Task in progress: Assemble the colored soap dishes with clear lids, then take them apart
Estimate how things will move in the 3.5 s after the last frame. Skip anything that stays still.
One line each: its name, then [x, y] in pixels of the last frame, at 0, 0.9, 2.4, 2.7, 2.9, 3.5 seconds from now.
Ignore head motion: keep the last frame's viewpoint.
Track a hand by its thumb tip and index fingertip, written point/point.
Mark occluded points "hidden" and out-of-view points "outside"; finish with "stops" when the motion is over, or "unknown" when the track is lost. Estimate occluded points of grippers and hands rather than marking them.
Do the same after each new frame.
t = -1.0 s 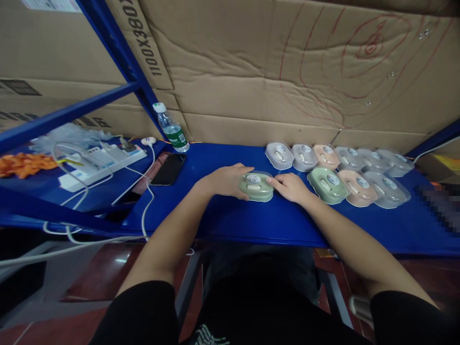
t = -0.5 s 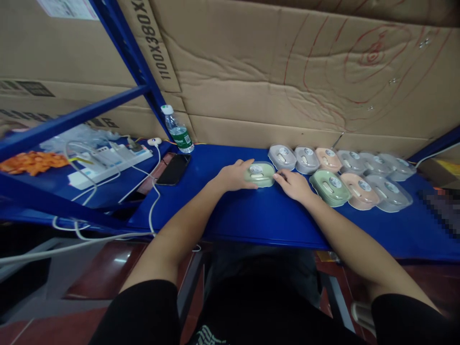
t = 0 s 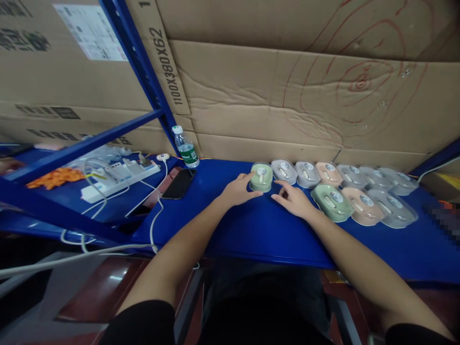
green slotted soap dish: [332, 202] [331, 203] [261, 202] [243, 191] [233, 177] [245, 171]
pink soap dish with clear lid: [363, 206] hidden [332, 214] [292, 194] [288, 194] [268, 201]
left hand: [262, 193]/[253, 172] [264, 191]/[256, 168] [261, 206]/[255, 188] [244, 194]/[241, 177] [234, 178]/[225, 164] [245, 175]/[236, 161]
right hand: [273, 195]/[273, 183] [324, 179]/[332, 174] [300, 203]/[306, 191] [285, 209]/[282, 187] [289, 206]/[288, 185] [284, 210]/[273, 195]

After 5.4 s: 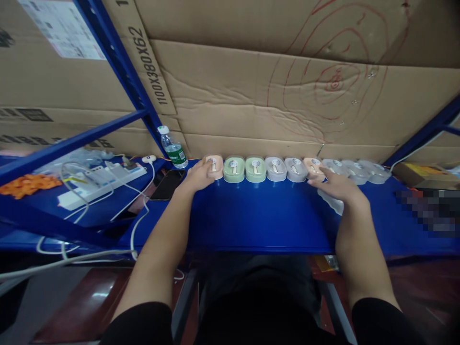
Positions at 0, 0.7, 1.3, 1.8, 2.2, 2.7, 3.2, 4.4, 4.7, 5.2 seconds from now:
green slotted soap dish: [234, 170] [234, 170] [234, 170] [234, 170] [235, 169] [229, 167] [207, 165] [221, 176] [232, 180] [241, 185]
pink soap dish with clear lid: [213, 167] [215, 166] [211, 172] [221, 193] [255, 196] [267, 191] [267, 192] [292, 187] [297, 189] [297, 189]
gray soap dish with clear lid: [332, 197] [276, 196] [312, 191] [329, 195] stops
left hand: [214, 180]/[212, 161] [220, 177]/[213, 162] [216, 171]/[207, 168] [226, 200]/[224, 178] [243, 180]/[237, 166] [233, 176]/[226, 163] [213, 169]/[201, 161] [223, 187]/[215, 167] [228, 189]/[227, 168] [239, 183]/[245, 178]
right hand: [309, 181]/[317, 169] [276, 210]/[266, 186] [305, 195]/[309, 179] [269, 205]/[267, 176] [263, 211]/[259, 188] [271, 201]/[268, 183] [271, 201]/[267, 184] [290, 189]/[297, 177] [257, 209]/[255, 181] [256, 187]/[253, 183]

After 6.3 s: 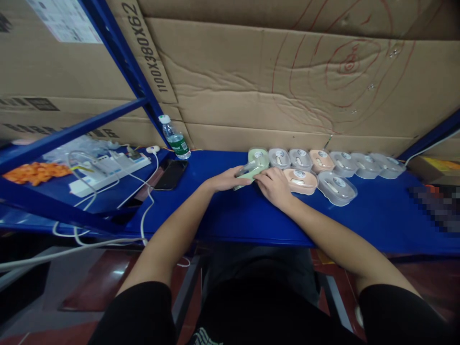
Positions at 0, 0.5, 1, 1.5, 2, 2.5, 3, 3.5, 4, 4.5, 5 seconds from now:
green slotted soap dish: [249, 174] [244, 180] [238, 177] [236, 183] [236, 183] [236, 183] [236, 183] [239, 182] [236, 181] [207, 160] [216, 161]
white soap dish base: hidden [241, 190] [258, 180] [253, 173] [205, 146] [208, 159] [229, 161] [234, 161] stops
clear plastic lid: [248, 169] [245, 161] [255, 170] [255, 192] [256, 191] [256, 191] [256, 191] [255, 190] [264, 179] stops
left hand: [250, 181]/[253, 171] [247, 173]/[249, 171] [242, 190]/[248, 167] [251, 187]/[253, 163] [203, 149]/[201, 146] [213, 167]/[204, 161] [228, 173]/[225, 168] [247, 186]/[246, 172] [240, 190]/[242, 172] [218, 164]/[204, 159] [224, 163]/[215, 161]
right hand: [257, 179]/[254, 178] [256, 182]/[252, 184] [276, 180]/[268, 172] [270, 177]/[262, 172] [253, 200]/[249, 175] [253, 205]/[248, 179] [254, 204]/[248, 180] [254, 207]/[248, 177] [269, 179]/[262, 165] [269, 178]/[263, 166] [265, 180]/[268, 154]

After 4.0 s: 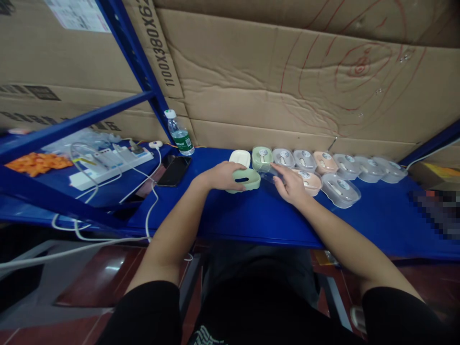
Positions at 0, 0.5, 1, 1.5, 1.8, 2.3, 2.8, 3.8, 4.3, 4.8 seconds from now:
green soap dish with clear lid: [262, 158] [262, 158] [262, 158] [262, 158] [262, 158] [262, 158] [262, 158] [263, 159] [264, 186] [265, 187]
green slotted soap dish: [244, 179] [213, 157] [221, 158] [221, 156] [221, 157] [221, 157] [221, 157] [221, 157] [223, 156] [232, 156]
clear plastic lid: [270, 178] [268, 180] [268, 179] [259, 188] [259, 193] [249, 190] [225, 150] [200, 153] [206, 153] [206, 153]
left hand: [244, 189]/[246, 170] [222, 161]/[208, 157] [228, 161]/[218, 158] [230, 166]/[218, 155] [225, 156]/[212, 149] [259, 213]/[255, 200] [221, 158]/[224, 156] [208, 164]/[204, 148] [214, 167]/[215, 153] [227, 167]/[223, 152]
right hand: [275, 178]/[268, 165] [275, 177]/[269, 166] [270, 179]/[275, 154] [269, 182]/[266, 164] [265, 186]/[262, 177] [262, 190]/[255, 184] [261, 192]/[256, 186] [257, 182]/[256, 164] [256, 200]/[253, 184] [260, 208]/[253, 186]

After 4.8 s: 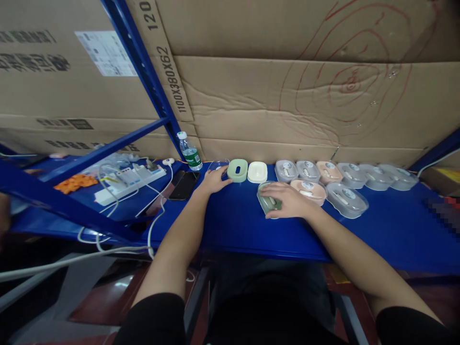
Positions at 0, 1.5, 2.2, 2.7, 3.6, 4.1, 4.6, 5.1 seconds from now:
left hand: [233, 179]/[229, 165] [205, 165]/[202, 160] [222, 167]/[211, 162] [224, 174]/[216, 174] [227, 172]/[218, 175] [225, 176]/[211, 166] [225, 174]/[212, 165] [222, 173]/[207, 162]
right hand: [265, 219]/[258, 197] [272, 192]/[269, 175] [267, 198]/[262, 189] [265, 201]/[261, 192] stops

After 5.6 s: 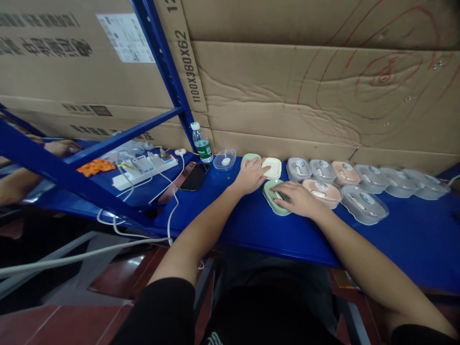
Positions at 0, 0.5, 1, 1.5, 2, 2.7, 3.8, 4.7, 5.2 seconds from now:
green soap dish with clear lid: [277, 196] [277, 196] [277, 196] [277, 196] [276, 196] [276, 187] [279, 180] [234, 141] [224, 151]
left hand: [265, 178]/[268, 168] [262, 183]/[260, 172] [263, 185]/[263, 171] [262, 177]/[262, 175] [263, 178]/[262, 172] [266, 177]/[266, 164] [263, 181]/[264, 176] [236, 155]/[229, 153] [225, 157]/[219, 155]
right hand: [274, 201]/[269, 193] [275, 201]/[269, 194] [272, 208]/[268, 195] [271, 208]/[266, 194] [272, 216]/[266, 191] [277, 197]/[272, 188] [287, 197]/[286, 173] [273, 199]/[272, 179] [271, 206]/[267, 189]

